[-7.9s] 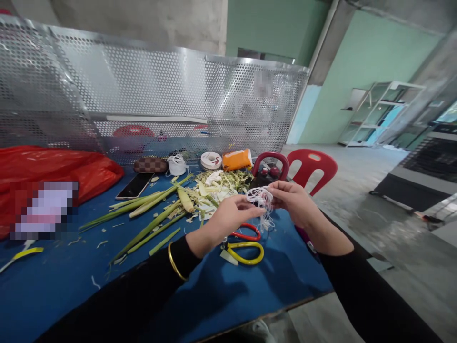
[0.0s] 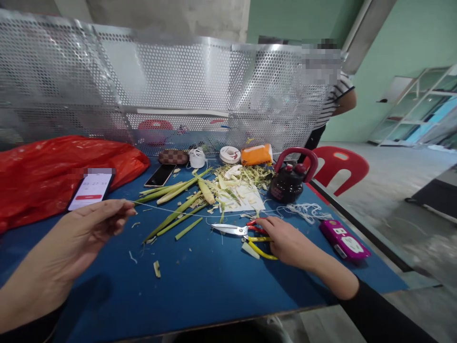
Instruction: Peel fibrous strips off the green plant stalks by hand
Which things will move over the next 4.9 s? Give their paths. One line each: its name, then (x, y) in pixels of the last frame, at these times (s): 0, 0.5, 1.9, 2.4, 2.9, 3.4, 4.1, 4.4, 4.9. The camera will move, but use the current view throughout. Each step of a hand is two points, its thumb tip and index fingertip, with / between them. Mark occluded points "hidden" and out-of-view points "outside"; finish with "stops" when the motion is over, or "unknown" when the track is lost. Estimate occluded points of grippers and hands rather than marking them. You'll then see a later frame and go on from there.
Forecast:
tangled bundle of white string: (308, 212) (308, 212) (308, 212) (308, 212) (308, 212) (310, 201) (328, 210) (326, 211) (323, 213)
scissors with red and yellow handles: (247, 234) (278, 244) (245, 254) (240, 258) stops
left hand: (123, 206)/(127, 204) (127, 202)/(128, 203) (112, 215)/(116, 219) (164, 192)/(162, 194) (187, 195)/(185, 197) (182, 193)/(182, 197) (182, 191)/(181, 196) (183, 192)/(182, 198) (182, 194)/(182, 199)
right hand: (277, 244)/(253, 227) (296, 255)/(271, 226) (238, 241)/(227, 249) (252, 266)/(240, 250) (272, 214)/(268, 215) (341, 168)/(341, 173) (353, 177)/(350, 179) (283, 204)/(280, 205) (290, 191)/(290, 196)

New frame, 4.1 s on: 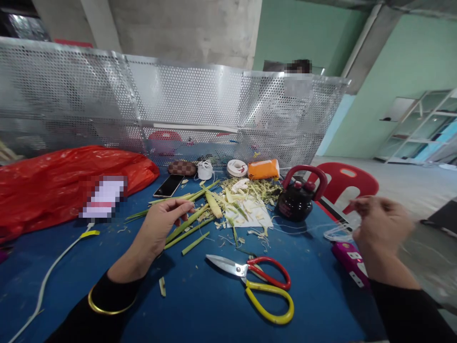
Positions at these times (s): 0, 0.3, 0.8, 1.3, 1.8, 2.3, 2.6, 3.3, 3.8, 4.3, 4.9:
short green stalk strip: (196, 243) (196, 243) (196, 243) (196, 243) (200, 240) (204, 238) (222, 227) (235, 233) stops
left hand: (195, 204)/(194, 208) (197, 205)/(194, 211) (196, 207)/(194, 212) (226, 217)/(225, 222) (221, 218)/(220, 225) (198, 242)/(197, 243) (227, 223)/(225, 227) (243, 241)/(235, 241) (239, 243)/(235, 232) (232, 249)/(244, 244) (240, 246)/(245, 238)
right hand: (368, 198)/(365, 199) (293, 222)/(290, 223) (301, 208)/(300, 213) (276, 217)/(272, 205) (269, 209)/(275, 221) (284, 220)/(279, 220) (264, 198)/(259, 198) (234, 221)/(242, 233) (236, 220)/(241, 230) (239, 222)/(239, 219) (241, 220)/(241, 217)

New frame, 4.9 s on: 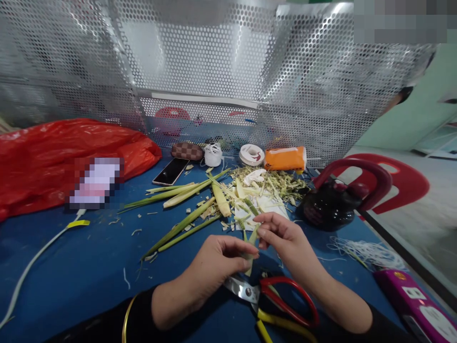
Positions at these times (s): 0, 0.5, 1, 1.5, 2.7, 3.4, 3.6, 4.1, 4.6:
short green stalk strip: (251, 248) (248, 251) (240, 230) (254, 255) (250, 244) (231, 226) (232, 228) (242, 237) (243, 237)
left hand: (253, 268)/(260, 256) (254, 270)/(258, 241) (240, 247)/(244, 218) (248, 273)/(270, 258) (236, 263)/(256, 258) (239, 236)/(238, 219) (239, 240)/(239, 221) (244, 259)/(249, 234) (245, 257)/(239, 226)
right hand: (257, 230)/(256, 223) (254, 226)/(255, 223) (274, 219)/(275, 221) (252, 238)/(258, 247) (259, 241)/(265, 246) (277, 250)/(278, 254) (275, 261)/(271, 263) (256, 254)/(245, 254) (257, 254)/(246, 257)

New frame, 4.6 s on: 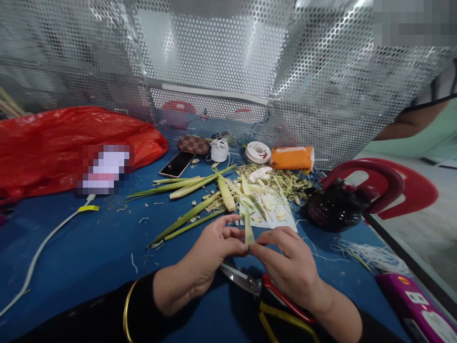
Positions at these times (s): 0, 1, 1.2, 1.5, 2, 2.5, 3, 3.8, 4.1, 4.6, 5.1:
left hand: (251, 250)/(244, 220) (256, 244)/(255, 244) (255, 244)/(256, 245) (262, 254)/(254, 246) (261, 249)/(254, 249) (254, 246)/(253, 242) (255, 241)/(251, 252) (254, 249)/(257, 253) (255, 250)/(254, 249) (253, 245)/(250, 254) (253, 247)/(250, 254)
right hand: (263, 247)/(251, 249) (258, 243)/(261, 251) (258, 244)/(257, 246) (257, 244)/(259, 255) (255, 248)/(262, 257) (266, 247)/(256, 250) (261, 241)/(258, 252) (254, 239)/(257, 247) (253, 240)/(259, 251) (265, 244)/(255, 249) (263, 244)/(255, 250)

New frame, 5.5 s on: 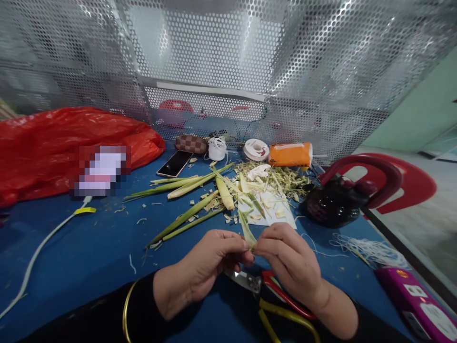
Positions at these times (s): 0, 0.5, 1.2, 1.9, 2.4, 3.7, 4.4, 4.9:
left hand: (250, 249)/(249, 255) (254, 245)/(251, 254) (254, 245)/(254, 251) (253, 247)/(251, 253) (251, 241)/(246, 253) stops
right hand: (263, 246)/(254, 252) (259, 238)/(258, 250) (253, 238)/(253, 236) (253, 238)/(259, 249) (264, 242)/(254, 249) (255, 239)/(253, 246) (258, 244)/(247, 247) (260, 241)/(251, 250)

